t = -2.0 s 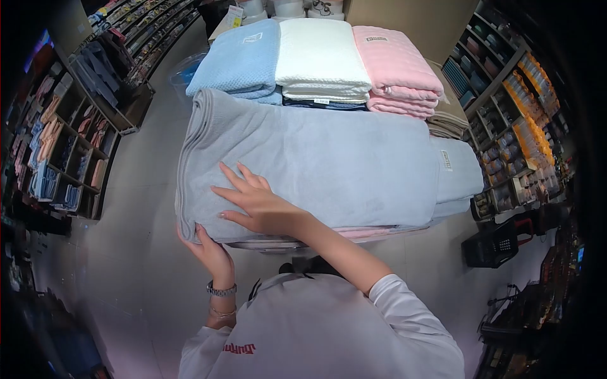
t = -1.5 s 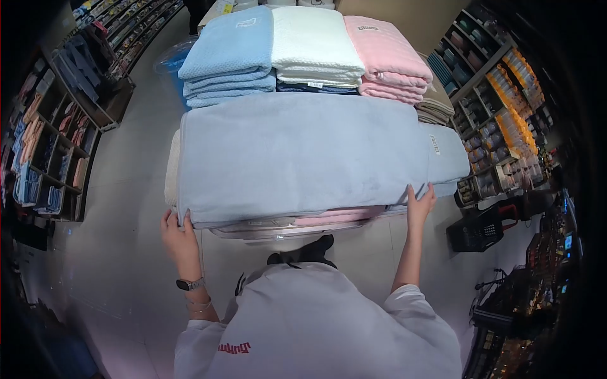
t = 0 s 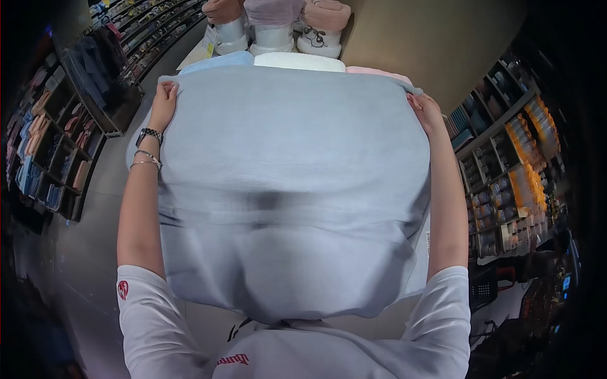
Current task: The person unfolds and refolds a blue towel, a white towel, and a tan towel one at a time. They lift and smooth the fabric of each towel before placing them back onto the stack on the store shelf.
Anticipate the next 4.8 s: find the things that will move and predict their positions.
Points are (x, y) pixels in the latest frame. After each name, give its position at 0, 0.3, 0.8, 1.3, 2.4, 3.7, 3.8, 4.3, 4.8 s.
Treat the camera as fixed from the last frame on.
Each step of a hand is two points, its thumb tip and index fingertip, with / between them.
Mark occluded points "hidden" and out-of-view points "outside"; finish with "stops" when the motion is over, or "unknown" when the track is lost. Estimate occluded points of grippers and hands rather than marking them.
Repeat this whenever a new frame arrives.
light blue towel with bear embroidery: (292, 189) (297, 200) (286, 216) (272, 234) (257, 228) (138, 355) (201, 368) (200, 364) hidden
left hand: (170, 84)/(168, 79) (164, 94)/(167, 82) (146, 280)/(140, 274) (138, 272)/(140, 274) (158, 295)/(163, 292) unknown
right hand: (414, 93)/(411, 90) (432, 107)/(439, 95) (384, 302)/(394, 298) (401, 298)/(400, 301) (393, 303)/(391, 310) unknown

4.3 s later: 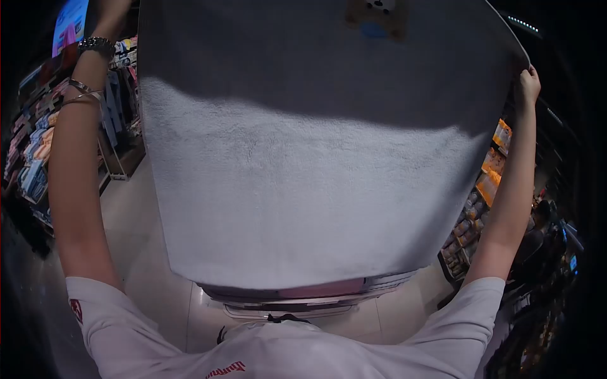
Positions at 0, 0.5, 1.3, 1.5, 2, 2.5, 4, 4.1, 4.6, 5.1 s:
light blue towel with bear embroidery: (318, 137) (338, 113) (343, 250) (351, 255) (344, 229) (311, 224) (307, 204) (306, 215) (304, 229) (301, 223)
left hand: outside outside (141, 251)/(136, 250) (145, 257)/(144, 256) (153, 234)/(152, 229) (225, 181)/(219, 186) (215, 161)/(213, 167) (222, 169)/(218, 175) (230, 183)/(226, 184) (229, 186)/(225, 183)
right hand: (520, 66)/(519, 58) (553, 111)/(548, 106) (479, 279)/(481, 279) (469, 289)/(471, 289) (452, 249)/(450, 248) (396, 206)/(401, 207) (415, 184)/(416, 186) (403, 192)/(406, 195) (394, 203)/(396, 206) (393, 205)/(394, 208)

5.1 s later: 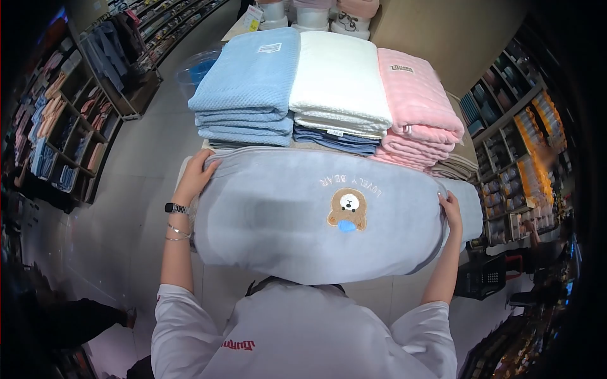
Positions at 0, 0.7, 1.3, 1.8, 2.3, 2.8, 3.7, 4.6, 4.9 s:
light blue towel with bear embroidery: (318, 214) (303, 208) (342, 122) (316, 214) (310, 218) (315, 216) (375, 217) (380, 223) (379, 221)
left hand: (218, 163)/(213, 159) (69, 156)/(62, 125) (78, 123)/(73, 102) (171, 234)/(172, 229) (196, 269)/(196, 261) (184, 254)/(198, 244) (367, 269)/(375, 249) (364, 158)/(359, 149) (355, 148)/(349, 146)
right hand: (439, 193)/(439, 196) (533, 208)/(536, 201) (546, 200)/(551, 189) (466, 249)/(469, 244) (445, 268)/(442, 262) (311, 210)/(313, 185) (312, 216)/(314, 195) (310, 236)/(310, 216) (308, 237)/(308, 218)

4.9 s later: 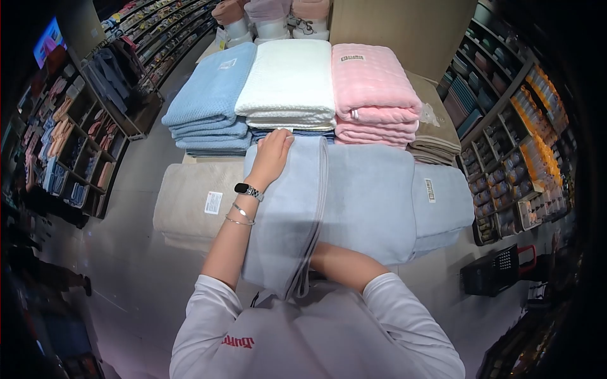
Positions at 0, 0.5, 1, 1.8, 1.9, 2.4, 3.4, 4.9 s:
light blue towel with bear embroidery: (327, 208) (330, 205) (333, 203) (337, 206) (337, 205) (332, 207) (331, 209) (288, 199)
left hand: (291, 138)/(289, 138) (301, 141)/(300, 140) (301, 143)/(297, 145) (344, 171)/(342, 148) (344, 172)/(342, 149) (329, 175)/(336, 150) (325, 152)/(322, 138) (269, 148)/(256, 133)
right hand: (257, 226)/(256, 208) (319, 276)/(313, 267) (309, 263)/(297, 248) (404, 249)/(402, 245) (404, 249)/(402, 243) (400, 252)/(390, 245) (405, 260)/(408, 250) (259, 289)/(240, 272)

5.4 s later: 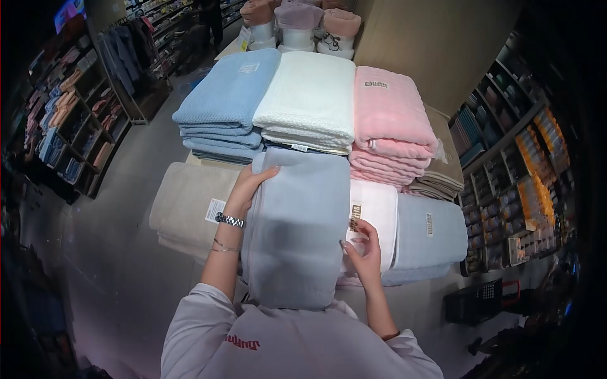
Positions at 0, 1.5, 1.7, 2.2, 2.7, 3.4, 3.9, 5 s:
light blue towel with bear embroidery: (298, 226) (313, 220) (312, 220) (308, 234) (375, 257) (462, 135) (449, 140) (446, 142)
left hand: (278, 172)/(274, 164) (240, 186)/(246, 183) (247, 191)/(240, 173) (234, 214)/(227, 177) (321, 232)/(299, 175) (482, 122)/(490, 111) (453, 141)/(452, 130) (328, 248)/(321, 226)
right hand: (342, 246)/(351, 227) (382, 227)/(391, 220) (380, 226)/(381, 224) (379, 270)/(388, 243) (425, 309)/(440, 286) (459, 168)/(457, 166) (455, 168)/(453, 168) (356, 229)/(356, 209)

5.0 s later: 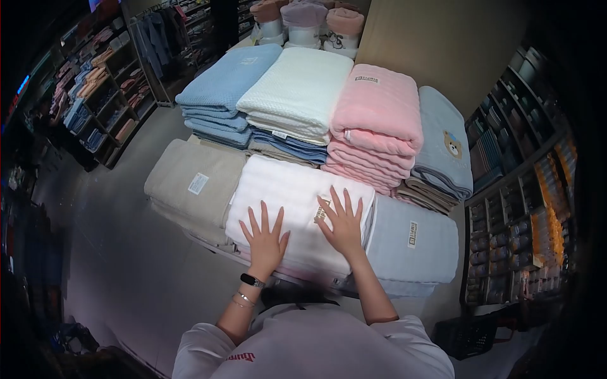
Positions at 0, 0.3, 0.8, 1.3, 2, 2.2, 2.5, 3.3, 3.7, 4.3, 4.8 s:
white ribbed towel with label: (299, 210) (299, 210) (305, 216) (310, 217) (354, 211) (350, 223) (349, 226) (307, 259) (339, 238) (338, 238) (272, 210)
left hand: (288, 233)/(283, 210) (287, 240)/(282, 217) (275, 252)/(259, 249) (296, 234)/(269, 224) (409, 242)/(411, 229) (385, 246)/(381, 233) (321, 217)/(306, 210) (329, 301)/(310, 308) (376, 273)/(365, 258) (362, 279)/(356, 262) (210, 215)/(208, 204)
right hand: (319, 220)/(321, 198) (319, 222)/(324, 200) (341, 283)/(333, 265) (388, 267)/(381, 262) (405, 221)/(391, 211) (399, 221)/(385, 213) (398, 224)/(384, 216) (385, 233)/(379, 220) (371, 242)/(351, 241) (366, 250)/(356, 243) (309, 222)/(305, 194)

